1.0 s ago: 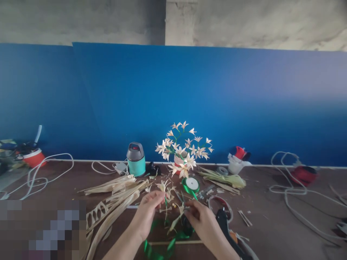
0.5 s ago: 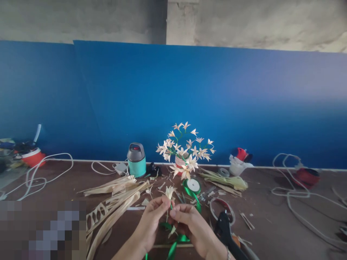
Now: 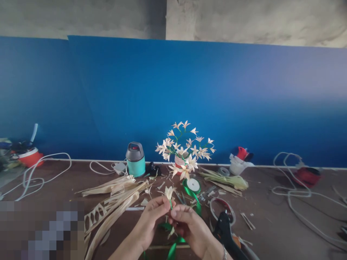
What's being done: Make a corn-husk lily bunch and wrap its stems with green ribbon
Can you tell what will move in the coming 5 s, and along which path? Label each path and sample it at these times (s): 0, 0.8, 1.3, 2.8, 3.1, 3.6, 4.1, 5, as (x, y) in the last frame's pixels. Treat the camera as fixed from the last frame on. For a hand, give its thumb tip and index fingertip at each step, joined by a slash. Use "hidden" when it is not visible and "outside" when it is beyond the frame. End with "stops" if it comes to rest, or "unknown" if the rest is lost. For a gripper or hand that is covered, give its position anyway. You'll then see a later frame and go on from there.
corn-husk lily with green stem: (169, 194) (169, 192) (168, 192) (168, 202) (168, 203) (172, 207) stops
right hand: (170, 212)/(174, 217) (170, 210)/(175, 218) (168, 214)/(170, 217) (176, 208)/(178, 215) (175, 210)/(176, 214) (182, 203)/(182, 209) (178, 209)/(181, 217) (173, 213)/(176, 220)

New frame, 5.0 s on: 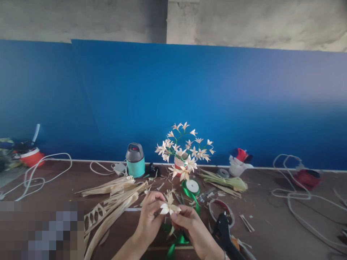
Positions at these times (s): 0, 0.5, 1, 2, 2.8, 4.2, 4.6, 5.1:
corn-husk lily with green stem: (170, 207) (175, 217) (174, 219) (179, 231) (170, 204) (152, 184) (154, 180) (165, 181)
corn-husk lily with thin stem: hidden hidden hidden hidden hidden (169, 196) (169, 196) (167, 206)
left hand: (167, 207)/(167, 213) (170, 213)/(173, 218) (170, 212)/(173, 218) (175, 221)/(178, 227) (164, 206)/(165, 210) (155, 190)/(153, 189) (156, 187)/(153, 190) (161, 188)/(162, 192)
right hand: (172, 214)/(175, 220) (180, 206)/(180, 209) (178, 211)/(180, 217) (176, 213)/(180, 218) (168, 216)/(172, 226) (175, 212)/(167, 203) (168, 213)/(165, 202) (168, 228)/(165, 214)

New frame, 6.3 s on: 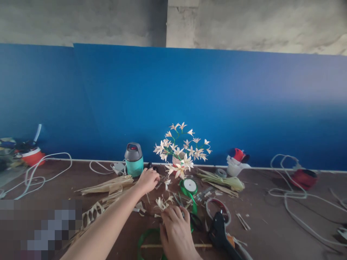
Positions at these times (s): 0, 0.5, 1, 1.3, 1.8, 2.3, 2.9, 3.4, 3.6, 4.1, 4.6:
corn-husk lily with thin stem: (161, 204) (161, 204) (164, 198) (164, 194) (157, 196) (166, 206) (166, 212) (166, 207) (166, 208) (165, 208) (159, 198)
left hand: (156, 180)/(158, 183) (158, 187)/(158, 191) (155, 185)/(156, 186) (160, 200)/(155, 185) (160, 201)/(158, 199) (167, 212)/(166, 211) (166, 215)/(165, 213) (163, 209)/(163, 210) (164, 209)/(165, 209) (161, 207)/(163, 211) (160, 201)/(156, 208)
right hand: (162, 223)/(156, 215) (165, 224)/(158, 217) (169, 214)/(162, 206) (171, 216)/(163, 205) (170, 221)/(160, 212) (172, 215)/(165, 211) (173, 218)/(165, 214) (171, 207)/(170, 215) (170, 207)/(171, 216) (171, 205)/(169, 214) (197, 188)/(194, 191)

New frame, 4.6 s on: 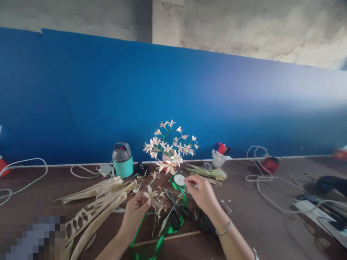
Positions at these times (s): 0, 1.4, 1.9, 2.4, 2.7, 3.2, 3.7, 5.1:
right hand: (187, 181)/(184, 185) (193, 189)/(190, 192) (192, 204)/(189, 201) (189, 205)/(185, 200) (187, 208)/(184, 200) (185, 210)/(185, 200) (170, 204)/(170, 206) (164, 202)/(166, 205)

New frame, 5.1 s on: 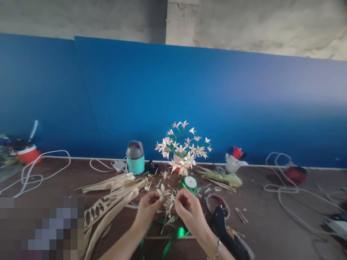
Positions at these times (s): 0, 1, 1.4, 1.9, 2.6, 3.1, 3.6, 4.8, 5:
corn-husk lily with thin stem: (163, 193) (166, 193) (170, 197) (172, 200) (171, 198) stops
left hand: (165, 198)/(161, 203) (169, 200)/(167, 206) (170, 202)/(169, 208) (174, 208)/(173, 215) (171, 204)/(171, 211) (169, 201)/(170, 205) (169, 202)/(171, 206) (172, 204)/(173, 210) (172, 204)/(172, 211)
right hand: (176, 202)/(178, 206) (176, 199)/(175, 193) (180, 195)/(179, 199) (178, 196)/(178, 201) (186, 192)/(186, 196) (168, 205)/(170, 215) (168, 207)/(170, 216) (171, 205)/(171, 209) (169, 206)/(172, 208)

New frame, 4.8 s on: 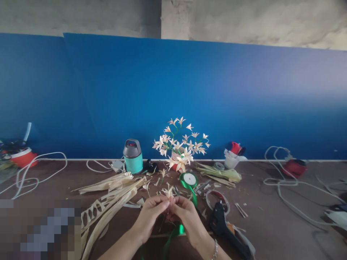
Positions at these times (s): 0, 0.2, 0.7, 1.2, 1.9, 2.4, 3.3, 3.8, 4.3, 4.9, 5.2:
corn-husk lily with thin stem: (169, 192) (168, 193) (168, 200) (171, 203) (166, 195) (166, 196) (165, 195) (168, 194) (163, 188) (164, 189) (168, 193)
left hand: (170, 202)/(172, 207) (170, 202)/(171, 208) (167, 203)/(168, 205) (168, 205)/(171, 208) (163, 200)/(165, 201) (163, 200)/(165, 204) (166, 199)/(165, 204) (169, 199)/(170, 204) (165, 194)/(165, 198) (166, 195)/(165, 200) (169, 200)/(166, 205)
right hand: (169, 202)/(170, 207) (167, 204)/(171, 205) (172, 203)/(174, 201) (175, 198)/(178, 205) (172, 203)/(173, 212) (169, 204)/(170, 208) (175, 196)/(176, 205) (205, 181)/(203, 185) (196, 209)/(191, 215) (229, 218)/(227, 222) (194, 198)/(192, 196)

